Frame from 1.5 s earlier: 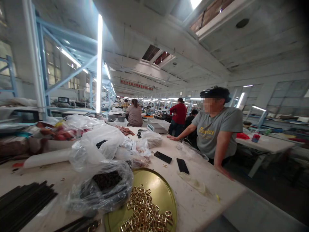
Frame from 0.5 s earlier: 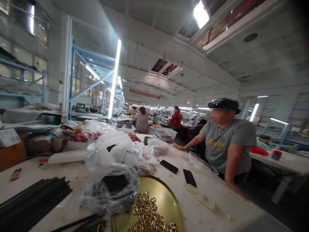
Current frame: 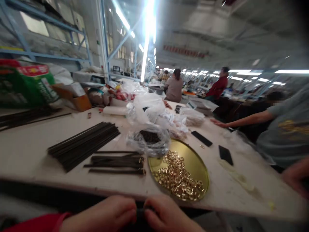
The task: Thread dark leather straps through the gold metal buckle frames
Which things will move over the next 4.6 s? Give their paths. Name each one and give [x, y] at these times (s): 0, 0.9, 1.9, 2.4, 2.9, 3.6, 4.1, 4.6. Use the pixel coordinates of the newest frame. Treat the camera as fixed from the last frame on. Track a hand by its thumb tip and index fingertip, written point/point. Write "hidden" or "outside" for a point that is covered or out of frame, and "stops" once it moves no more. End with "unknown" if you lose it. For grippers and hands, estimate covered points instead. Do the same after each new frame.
bundle of dark straps with gold buckles: [117, 162] [117, 162] [129, 162] outside hidden hidden outside outside
dark leather strap with buckle: [140, 211] [139, 204] hidden hidden hidden hidden hidden hidden
left hand: [137, 215]/[132, 230] [137, 204]/[134, 211] [129, 164]/[131, 161] outside unknown
right hand: [144, 215]/[144, 218] [140, 206]/[142, 197] [149, 194]/[144, 190] unknown

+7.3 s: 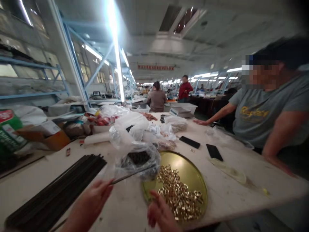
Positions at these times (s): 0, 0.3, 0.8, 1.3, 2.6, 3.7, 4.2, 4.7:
dark leather strap: hidden [158, 222] [151, 227] [144, 226] [118, 212] [143, 219] [141, 229] outside

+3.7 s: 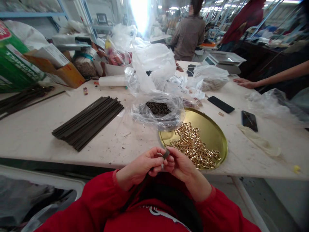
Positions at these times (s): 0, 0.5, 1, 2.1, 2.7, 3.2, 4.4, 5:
dark leather strap: [162, 159] [160, 166] [161, 173] [162, 172] [147, 187] [160, 175] [160, 173] [159, 172]
left hand: [167, 160]/[166, 157] [158, 175]/[156, 174] [167, 176]/[166, 177] [166, 175]/[165, 174] [117, 187]/[113, 187] [169, 169]/[165, 171] [166, 177]/[166, 175] [159, 178]/[163, 173]
right hand: [166, 146]/[171, 158] [179, 147]/[181, 155] [165, 161]/[167, 173] [170, 163]/[170, 158] [185, 171]/[182, 164] [173, 163]/[173, 172] [169, 171]/[164, 172] [170, 168]/[167, 172]

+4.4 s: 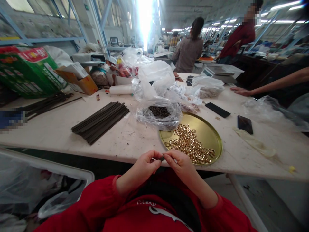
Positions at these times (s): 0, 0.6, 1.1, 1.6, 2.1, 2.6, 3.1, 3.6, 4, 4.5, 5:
dark leather strap: [158, 158] [158, 159] [157, 156] [158, 152] [157, 152] [149, 132] [149, 126] [161, 140] [162, 150] [163, 138] [161, 133]
small dark keeper loop: hidden hidden hidden hidden hidden hidden [161, 116] [166, 136] [165, 148] hidden hidden
left hand: [162, 161]/[163, 160] [157, 163]/[161, 160] [157, 161]/[159, 159] [152, 157]/[158, 152] [154, 156]/[159, 156] [149, 133]/[151, 138] [148, 127]/[151, 132] [158, 143]/[159, 148] [160, 152]/[163, 150] [159, 142]/[159, 148] [160, 139]/[161, 144]
right hand: [165, 156]/[162, 159] [167, 156]/[165, 161] [165, 154]/[165, 163] [166, 148]/[166, 149] [162, 147]/[163, 146] [162, 112]/[162, 113] [161, 116]/[163, 117] [169, 131]/[166, 139] [167, 143]/[166, 148] [176, 132]/[176, 135] [168, 136]/[169, 139]

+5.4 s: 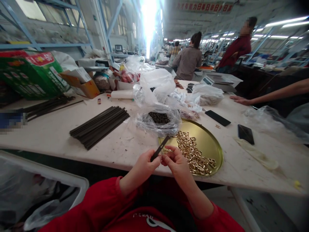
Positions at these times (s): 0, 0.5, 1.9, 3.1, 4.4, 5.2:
dark leather strap: [158, 150] [159, 161] [159, 169] [156, 174] [157, 177] [155, 178]
gold metal buckle frame: [165, 152] [167, 158] [156, 173] [154, 173] [157, 175] [156, 171]
left hand: [163, 157]/[163, 160] [155, 165]/[156, 172] [158, 173]/[157, 178] [156, 173]/[155, 183] [156, 178]/[156, 185] [156, 170]/[154, 184]
right hand: [163, 155]/[164, 151] [168, 159]/[165, 152] [159, 170]/[160, 171] [162, 173]/[157, 174] [159, 177]/[159, 175] [158, 180]/[154, 169]

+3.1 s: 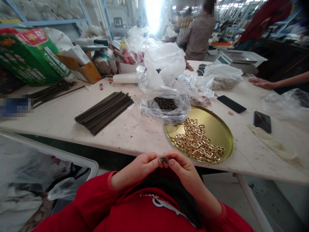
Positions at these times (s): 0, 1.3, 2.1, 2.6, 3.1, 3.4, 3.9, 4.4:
dark leather strap: [162, 160] [163, 163] [161, 164] [160, 159] [164, 156] [161, 139] [154, 126] [151, 124]
left hand: [163, 160]/[161, 169] [163, 164]/[162, 170] [163, 157]/[161, 169] [157, 160]/[161, 163] [163, 155]/[169, 148] [163, 138]/[163, 142] [157, 124]/[157, 130] [155, 122]/[155, 127]
right hand: [169, 161]/[164, 161] [165, 164]/[166, 162] [164, 166]/[160, 155] [166, 163]/[160, 156] [167, 148]/[167, 144] [165, 128]/[165, 128] [168, 108]/[167, 108] [168, 106]/[165, 104]

